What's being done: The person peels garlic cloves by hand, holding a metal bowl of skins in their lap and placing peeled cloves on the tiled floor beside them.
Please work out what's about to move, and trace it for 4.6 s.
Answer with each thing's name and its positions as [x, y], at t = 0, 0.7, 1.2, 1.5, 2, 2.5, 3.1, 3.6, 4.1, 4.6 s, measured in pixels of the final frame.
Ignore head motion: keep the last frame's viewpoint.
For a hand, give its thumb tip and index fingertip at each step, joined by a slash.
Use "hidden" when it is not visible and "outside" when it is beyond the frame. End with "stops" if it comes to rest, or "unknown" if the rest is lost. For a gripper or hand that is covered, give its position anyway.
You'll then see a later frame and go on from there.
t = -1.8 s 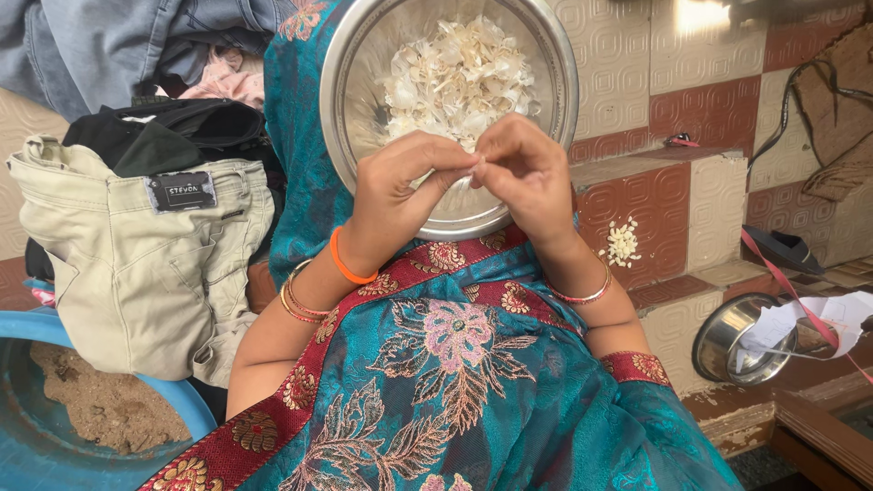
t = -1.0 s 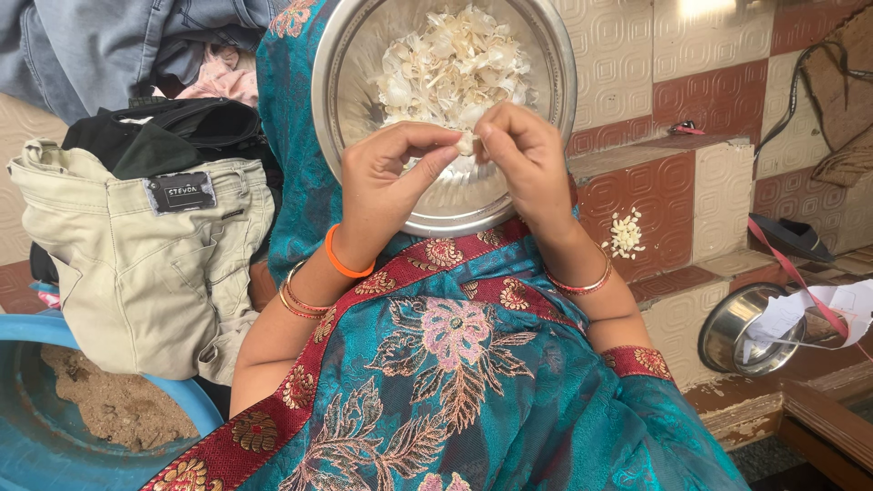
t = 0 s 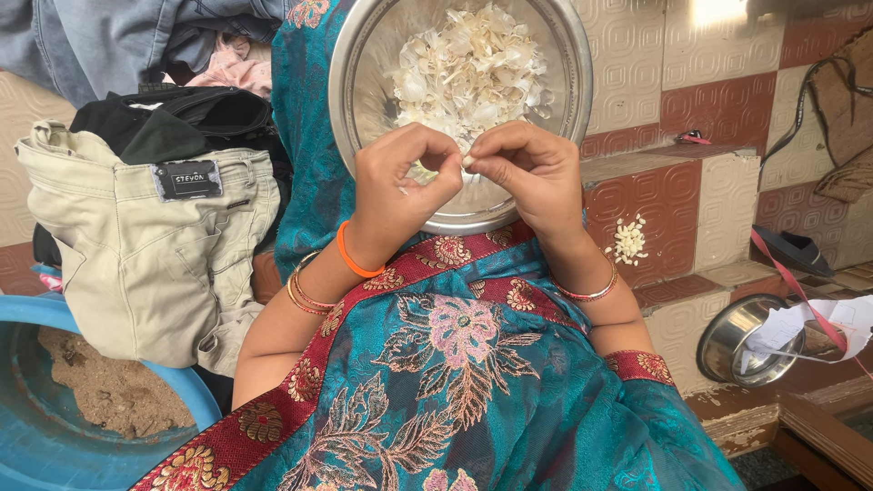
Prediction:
small garlic clove: [468, 161] [483, 152] [480, 159] [490, 164] [653, 201] hidden hidden hidden hidden hidden
left hand: [454, 159]/[450, 157] [470, 159]/[474, 145] [471, 159]/[469, 152] [456, 152]/[448, 148] [434, 160]/[438, 151] [422, 147]/[437, 124] [443, 137]/[443, 111] [454, 145]/[450, 133] [454, 147]/[449, 137] [462, 145]/[460, 139]
right hand: [478, 163]/[481, 153] [492, 150]/[494, 140] [491, 154]/[489, 143] [505, 163]/[498, 144] [658, 194]/[660, 195] [674, 190]/[674, 190] [499, 147]/[489, 139] [503, 127]/[499, 120] [496, 142]/[494, 134] [606, 162]/[616, 164]

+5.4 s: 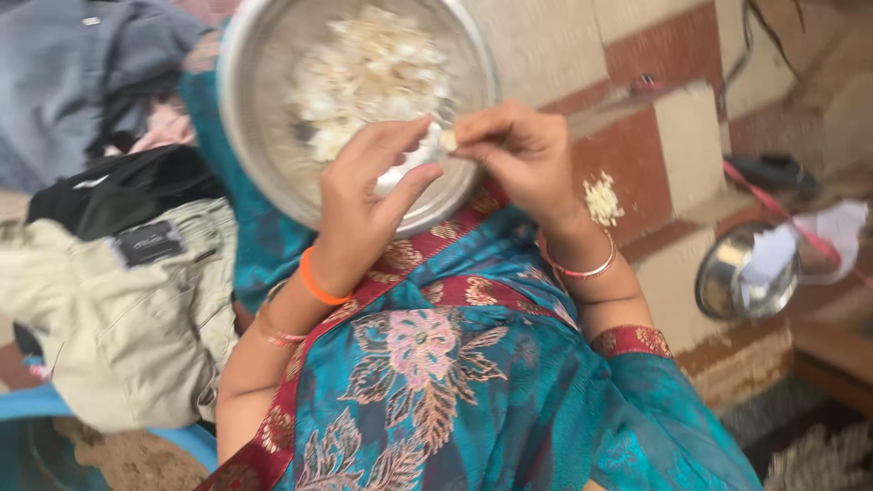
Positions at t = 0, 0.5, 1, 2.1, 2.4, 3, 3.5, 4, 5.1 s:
garlic clove: [449, 140] [417, 144] [419, 147] [409, 147] [401, 141] [413, 160] [408, 152] [409, 151] [408, 140]
left hand: [433, 169]/[424, 122] [415, 165]/[408, 136] [413, 179]/[414, 147] [407, 163]/[399, 124] [405, 160]/[396, 127] [404, 166]/[407, 149] [398, 160]/[398, 146] [399, 156]/[405, 140] [394, 152]/[401, 134]
right hand: [470, 140]/[470, 132] [433, 153]/[427, 144] [433, 152]/[438, 152] [421, 150]/[420, 140] [451, 121]/[452, 124] [421, 167]/[428, 154] [424, 155]/[418, 146] [427, 150]/[425, 144] [426, 133]/[433, 140]

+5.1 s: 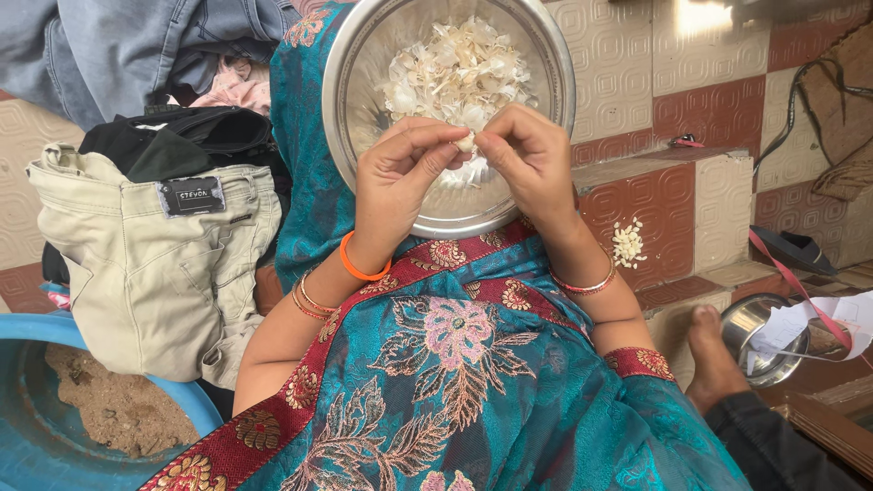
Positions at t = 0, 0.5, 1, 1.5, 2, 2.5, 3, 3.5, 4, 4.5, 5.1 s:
garlic clove: [465, 142] [467, 146] [468, 148] [459, 151] [463, 155] [448, 166] [469, 154] [461, 156] [471, 167] [459, 155] [450, 151]
left hand: [451, 151]/[462, 135] [457, 155]/[463, 136] [456, 162]/[464, 142] [447, 157]/[454, 143] [449, 164]/[445, 150] [435, 163]/[430, 158] [427, 148]/[425, 157] [452, 165]/[454, 143] [465, 175]/[468, 146] [459, 169]/[458, 143] [450, 166]/[451, 141]
right hand: [481, 138]/[486, 146] [477, 154]/[480, 144] [477, 156]/[484, 150] [485, 140]/[491, 145] [473, 164]/[478, 147] [459, 173]/[460, 161] [479, 163]/[482, 152] [477, 162]/[475, 150] [480, 163]/[483, 159] [493, 162]/[496, 156] [493, 148]/[503, 150]

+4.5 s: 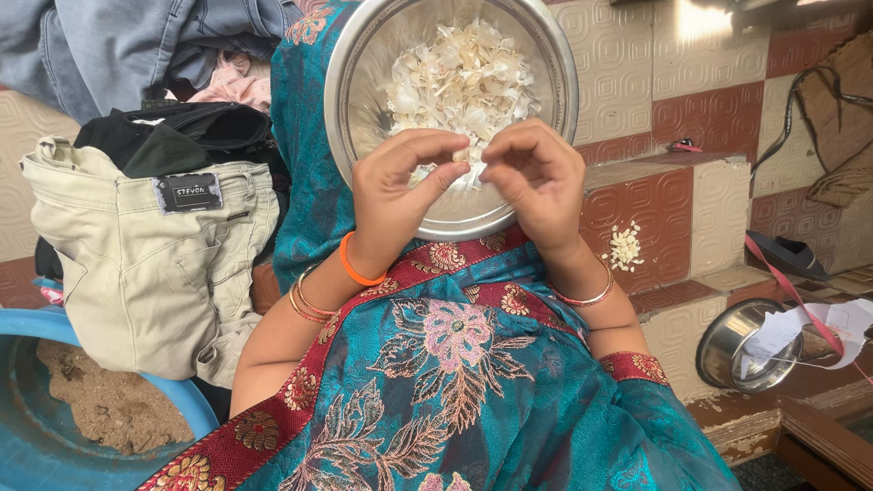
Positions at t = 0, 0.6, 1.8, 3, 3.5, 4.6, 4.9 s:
garlic clove: [461, 155] [453, 152] [467, 157] [466, 159] [473, 166] [564, 143] hidden
left hand: [461, 169]/[461, 144] [452, 167]/[453, 141] [458, 172]/[458, 150] [458, 172]/[458, 151] [463, 176]/[463, 158] [465, 188]/[464, 168] [483, 195]/[478, 167]
right hand: [495, 164]/[498, 157] [495, 150]/[506, 151] [498, 158]/[500, 152] [486, 172]/[486, 153] [490, 166]/[489, 160] [573, 157]/[575, 145] [666, 203]/[683, 205]

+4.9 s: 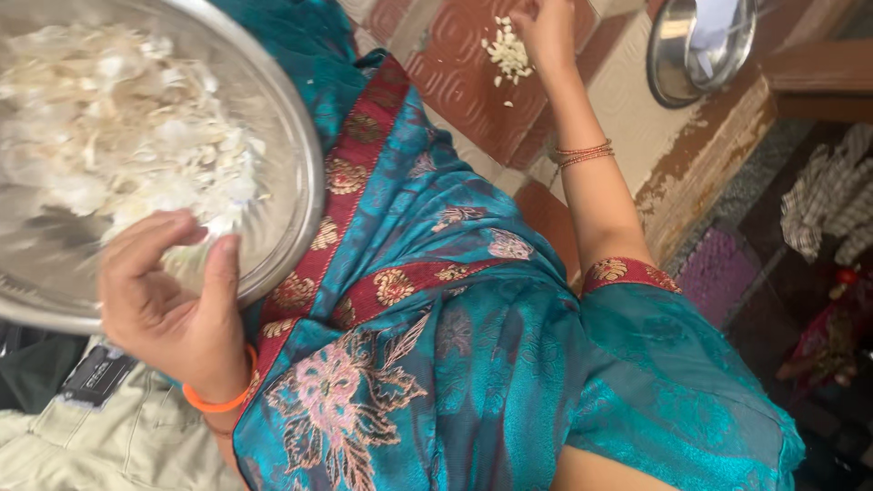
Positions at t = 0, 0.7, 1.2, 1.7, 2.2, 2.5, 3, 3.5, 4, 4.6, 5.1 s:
tiny garlic piece: hidden hidden hidden [185, 183] [149, 239] hidden hidden hidden hidden hidden hidden
left hand: [227, 237]/[178, 226] [133, 242]/[117, 241] [126, 275]/[110, 265] [142, 263]/[118, 245] [133, 265]/[115, 261] [84, 266]/[56, 274] [128, 256]/[88, 242] [163, 236]/[157, 230] [119, 254]/[97, 235] [136, 256]/[129, 248] [123, 263]/[117, 258]
right hand: [511, 5]/outside outside [209, 166]/[189, 164] [198, 187]/[192, 177] [175, 224]/[170, 216] [160, 159]/[142, 150] [185, 155]/[177, 150] [145, 129]/[108, 126] [203, 178]/[189, 171] [159, 236]/[136, 223] [172, 220]/[157, 202]

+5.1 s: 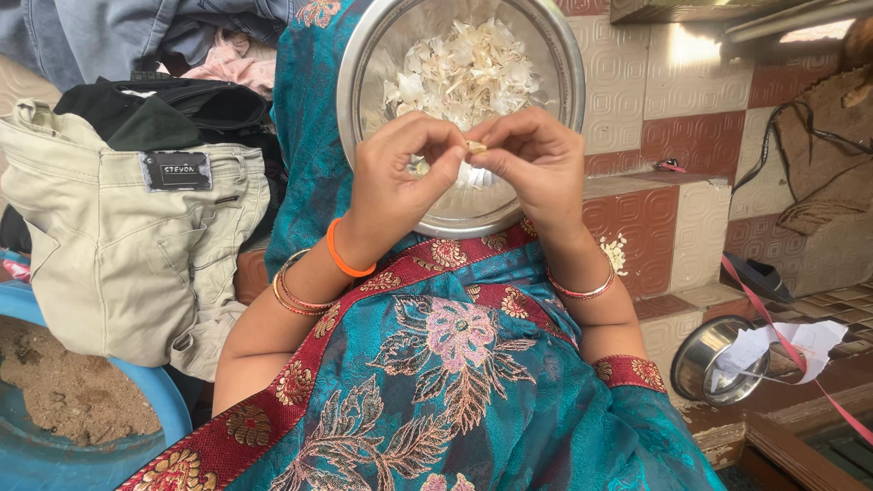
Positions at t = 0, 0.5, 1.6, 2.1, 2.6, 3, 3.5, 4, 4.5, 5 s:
garlic clove: [475, 146] [471, 144] [471, 143] [478, 167] [479, 145] [475, 159] [468, 152] [473, 154] [479, 140] [474, 145]
left hand: [455, 151]/[456, 146] [466, 154]/[468, 133] [461, 152]/[459, 142] [468, 169]/[471, 159] [470, 158]/[473, 135] [467, 163]/[464, 155] [461, 163]/[456, 155] [461, 164]/[463, 157] [453, 144]/[446, 159] [461, 154]/[453, 136]
right hand: [478, 154]/[489, 140] [481, 148]/[485, 137] [489, 142]/[494, 141] [487, 163]/[485, 157] [487, 145]/[490, 139] [468, 162]/[489, 154] [476, 155]/[485, 146] [489, 142]/[486, 142] [490, 134]/[490, 125] [514, 112]/[504, 123]

